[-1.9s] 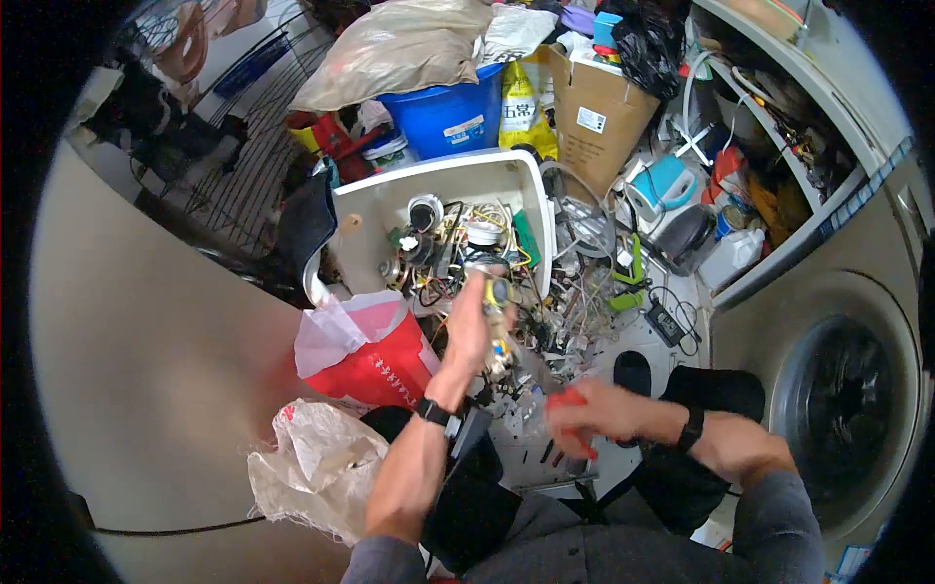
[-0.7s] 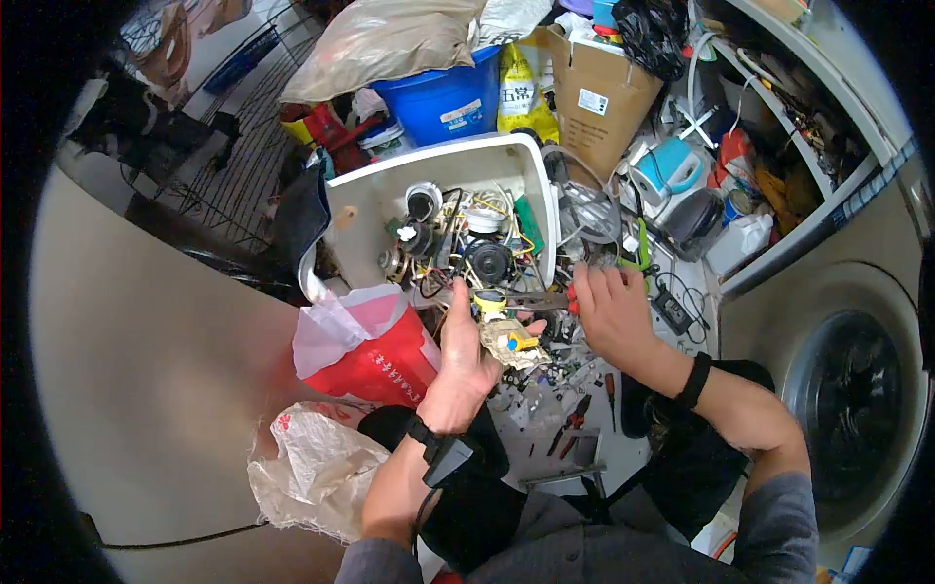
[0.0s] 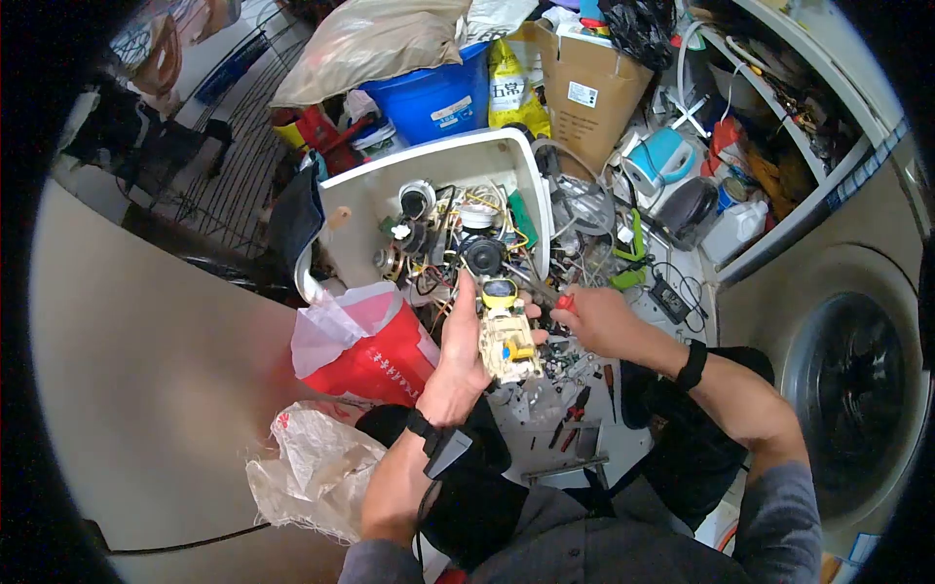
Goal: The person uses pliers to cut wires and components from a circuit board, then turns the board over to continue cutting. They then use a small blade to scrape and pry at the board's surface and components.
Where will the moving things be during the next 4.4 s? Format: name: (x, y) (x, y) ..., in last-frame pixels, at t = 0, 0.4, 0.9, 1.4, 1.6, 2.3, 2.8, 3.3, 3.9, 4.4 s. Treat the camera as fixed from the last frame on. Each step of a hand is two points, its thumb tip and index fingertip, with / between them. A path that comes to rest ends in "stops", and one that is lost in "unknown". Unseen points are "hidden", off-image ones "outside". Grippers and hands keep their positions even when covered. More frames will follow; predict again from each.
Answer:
cream circuit board: (507, 333) (488, 330) (466, 329) (474, 326) (470, 322) (473, 313) (483, 316) (476, 311) (481, 313) (501, 322)
red-handled pliers: (558, 299) (570, 335) (571, 415) (562, 399) (565, 398) (541, 414) (547, 420) stops
silver utility knife: hidden hidden (585, 356) (585, 356) (585, 356) (585, 356) (589, 347) (606, 315) (528, 310) (536, 308)
yellow tape strip: (500, 301) (486, 306) (461, 294) (471, 296) (468, 298) (472, 299) (478, 314) (469, 291) (475, 286) (500, 293)
left hand: (463, 274)/(520, 289) (468, 285)/(504, 271) (451, 293)/(466, 269) (461, 292)/(474, 274) (460, 290)/(468, 271) (467, 296)/(466, 273) (451, 283)/(482, 277) (432, 270)/(473, 256) (439, 263)/(473, 255) (464, 265)/(499, 263)
right hand: (555, 314)/(569, 309) (568, 351)/(581, 351) (577, 428)/(581, 428) (574, 404)/(574, 398) (578, 404)/(575, 388) (551, 420)/(548, 404) (577, 353)/(591, 358) (597, 322)/(595, 330) (540, 328)/(549, 305) (541, 330)/(556, 309)

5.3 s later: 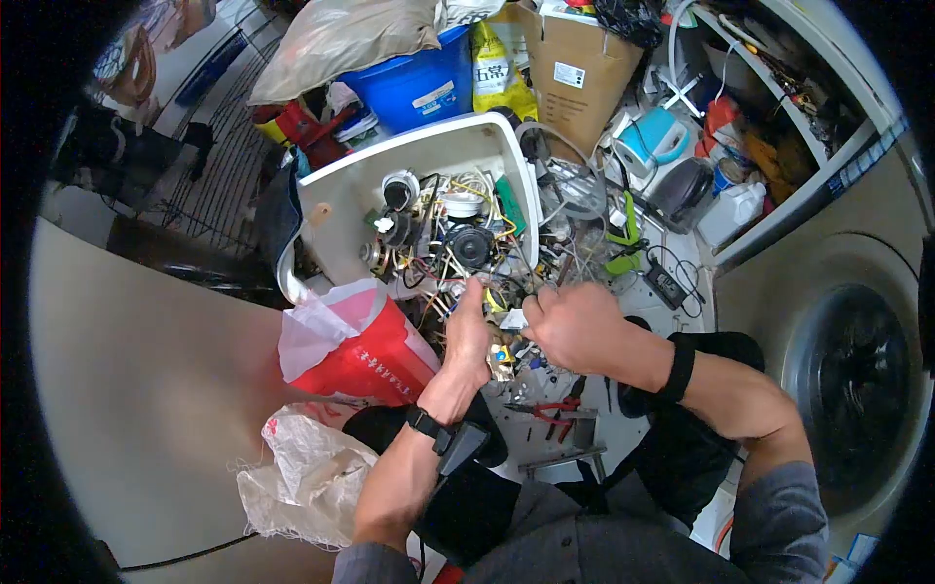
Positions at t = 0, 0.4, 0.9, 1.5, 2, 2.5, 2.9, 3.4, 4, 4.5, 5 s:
cream circuit board: (500, 333) (489, 330) (482, 328) (465, 352) (477, 354) (473, 348) (479, 351) (498, 338) (496, 317) (493, 332) (485, 324)
silver utility knife: (520, 318) (520, 309) (522, 302) (518, 325) (520, 326) (518, 318) (591, 244) (516, 297) (519, 287) (546, 258) (545, 280)
yellow tape strip: (494, 301) (482, 297) (474, 298) (465, 320) (476, 322) (469, 318) (477, 326) (486, 305) (482, 285) (488, 297) (495, 296)
left hand: (470, 276)/(502, 287) (459, 273)/(489, 285) (452, 273)/(479, 289) (426, 283)/(480, 291) (440, 287)/(492, 307) (439, 285)/(483, 306) (442, 292)/(483, 323) (455, 282)/(502, 290) (492, 307)/(495, 274) (463, 294)/(506, 284) (479, 303)/(492, 269)
right hand: (534, 335)/(547, 316) (530, 325)/(543, 305) (534, 303)/(542, 287) (529, 341)/(516, 314) (535, 341)/(520, 315) (528, 337)/(516, 313) (553, 263)/(557, 247) (502, 316)/(511, 300) (510, 303)/(520, 294) (527, 280)/(527, 287) (523, 304)/(525, 301)

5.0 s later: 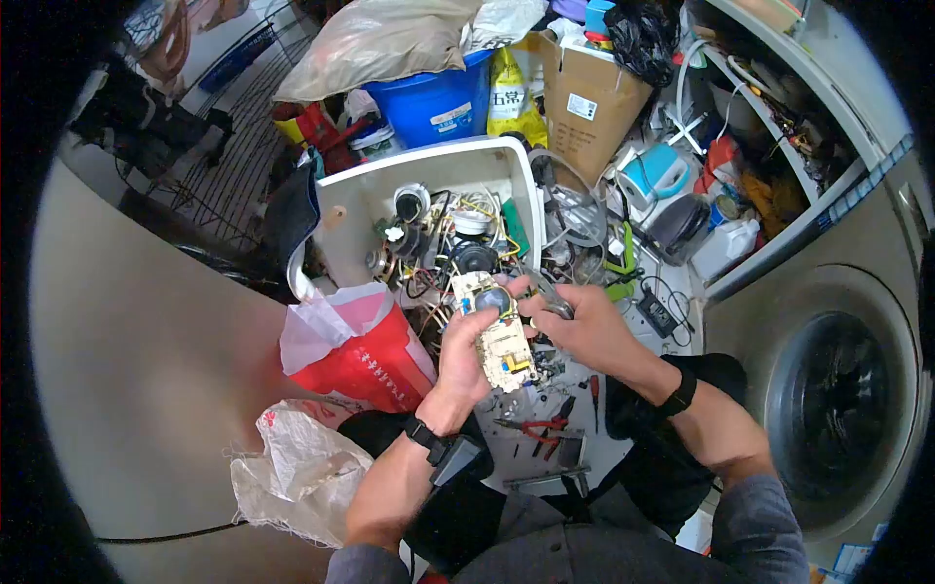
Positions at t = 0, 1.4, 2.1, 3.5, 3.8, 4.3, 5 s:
cream circuit board: (495, 330) (503, 344) (517, 339) (519, 321) (525, 322) stops
silver utility knife: (551, 295) (618, 249) (623, 274) (580, 332) stops
yellow tape strip: (507, 305) (577, 249) (600, 296) hidden hidden hidden hidden
left hand: (493, 310)/(505, 280) (494, 344)/(522, 302) (507, 329)/(536, 297) (552, 339)/(539, 307) (558, 344)/(545, 305) (562, 345)/(551, 311) (564, 348)/(549, 311)
right hand: (533, 313)/(533, 312) (605, 260)/(608, 252) (611, 285)/(615, 280) (593, 352)/(586, 311) stops

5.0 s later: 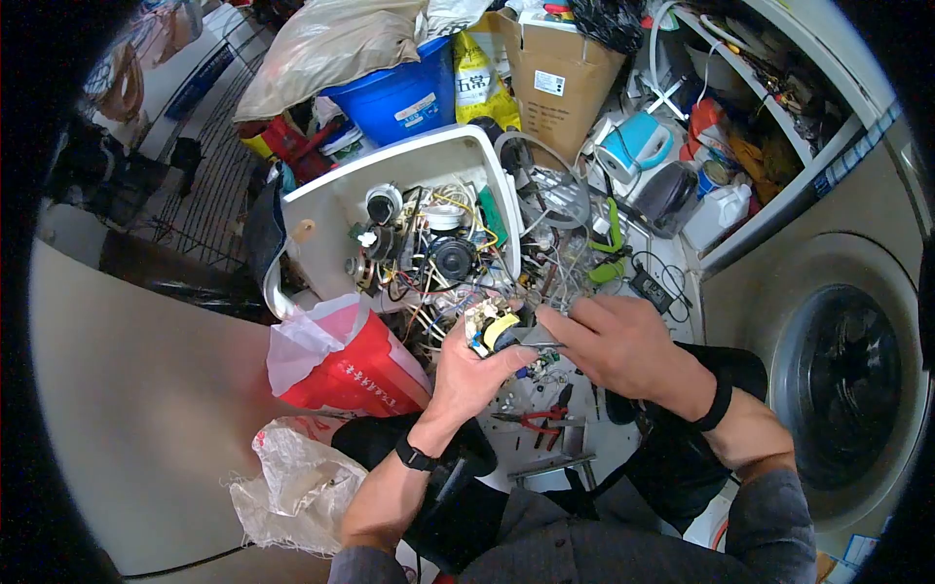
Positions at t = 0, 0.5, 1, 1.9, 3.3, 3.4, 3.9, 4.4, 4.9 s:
cream circuit board: (495, 330) (498, 332) (501, 331) (483, 331) (498, 333) (500, 337) (507, 341) (484, 315) (475, 325)
silver utility knife: (544, 337) (541, 334) (537, 328) (519, 323) (536, 337) (536, 337) (521, 370) (511, 393) (544, 311)
left hand: (533, 354)/(515, 313) (530, 348)/(515, 315) (530, 344)/(513, 315) (514, 337)/(497, 319) (531, 368)/(527, 346) (532, 369)/(527, 347) (525, 380)/(523, 354) (515, 332)/(501, 308) (504, 339)/(492, 296)
right hand: (566, 352)/(546, 315) (581, 348)/(553, 310) (576, 349)/(566, 329) (544, 328)/(544, 321) (535, 351)/(525, 331) (536, 352)/(523, 333) (540, 358)/(539, 346) (520, 384)/(516, 369) (550, 327)/(551, 308)

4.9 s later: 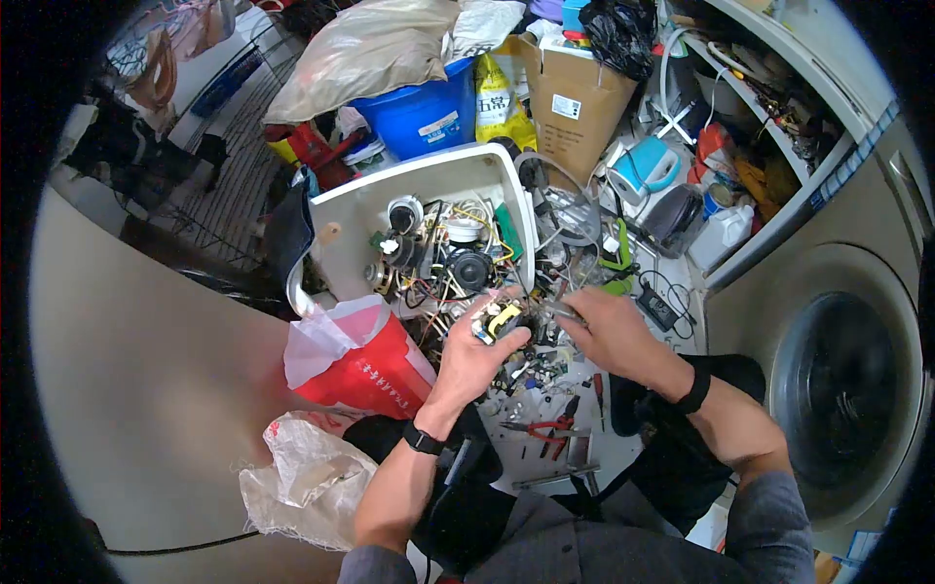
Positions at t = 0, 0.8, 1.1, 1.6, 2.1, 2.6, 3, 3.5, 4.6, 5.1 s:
cream circuit board: (500, 321) (522, 334) (526, 332) (509, 325) (500, 324) (502, 325) (503, 323) (507, 318) (527, 322) (524, 321)
silver utility knife: (562, 311) (557, 334) (556, 334) (540, 322) (532, 319) (536, 319) (540, 312) (555, 308) (591, 352) (591, 352)
left hand: (525, 335)/(516, 296) (550, 356)/(540, 308) (546, 350)/(540, 310) (536, 332)/(516, 311) (535, 332)/(512, 320) (536, 331)/(513, 325) (535, 332)/(521, 316) (535, 331)/(520, 301) (551, 335)/(539, 291) (551, 334)/(537, 297)
right hand: (568, 326)/(569, 309) (592, 342)/(588, 332) (585, 341)/(585, 333) (563, 327)/(569, 320) (553, 321)/(559, 316) (556, 319)/(563, 314) (563, 321)/(565, 310) (555, 321)/(560, 338) (563, 328)/(562, 346) (562, 329)/(560, 346)

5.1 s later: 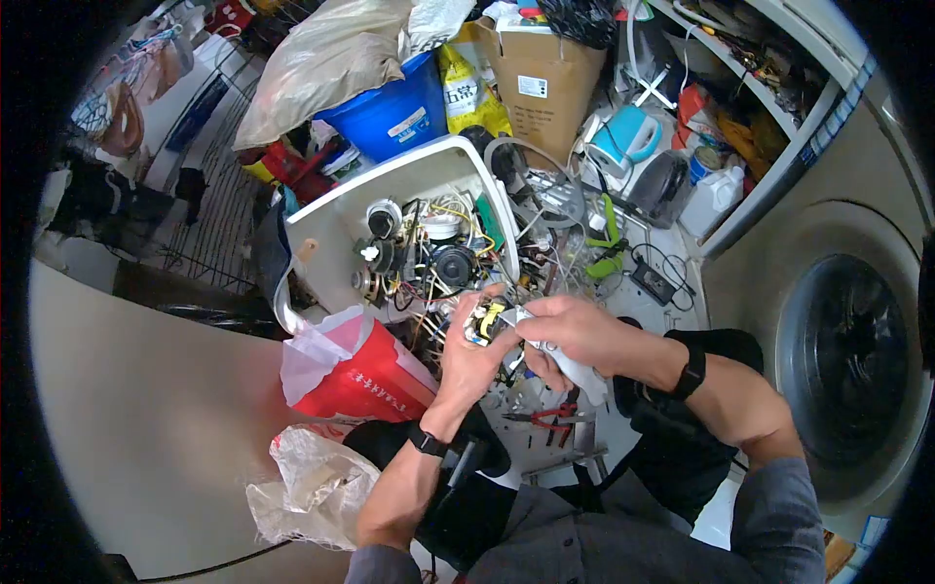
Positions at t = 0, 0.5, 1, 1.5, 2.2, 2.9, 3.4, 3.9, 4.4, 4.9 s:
cream circuit board: (489, 321) (490, 325) (495, 324) (496, 327) (501, 325) (492, 336) (485, 345) (457, 318) (484, 327) (463, 324)
silver utility knife: (554, 350) (551, 351) (558, 356) (556, 358) (515, 316) (515, 345) (522, 338) (528, 326) (516, 331) (516, 352)
left hand: (519, 331)/(502, 294) (514, 333)/(502, 294) (511, 329)/(506, 293) (507, 334)/(505, 292) (515, 342)/(502, 294) (523, 356)/(516, 313) (510, 359)/(507, 299) (498, 341)/(470, 286) (511, 349)/(490, 289) (418, 282)/(461, 278)
right hand: (519, 330)/(521, 347) (517, 330)/(515, 344) (520, 342)/(516, 356) (516, 333)/(512, 355) (504, 323)/(530, 344) (500, 356)/(526, 344) (497, 348)/(527, 341) (505, 344)/(519, 326) (498, 348)/(503, 337) (498, 368)/(506, 354)

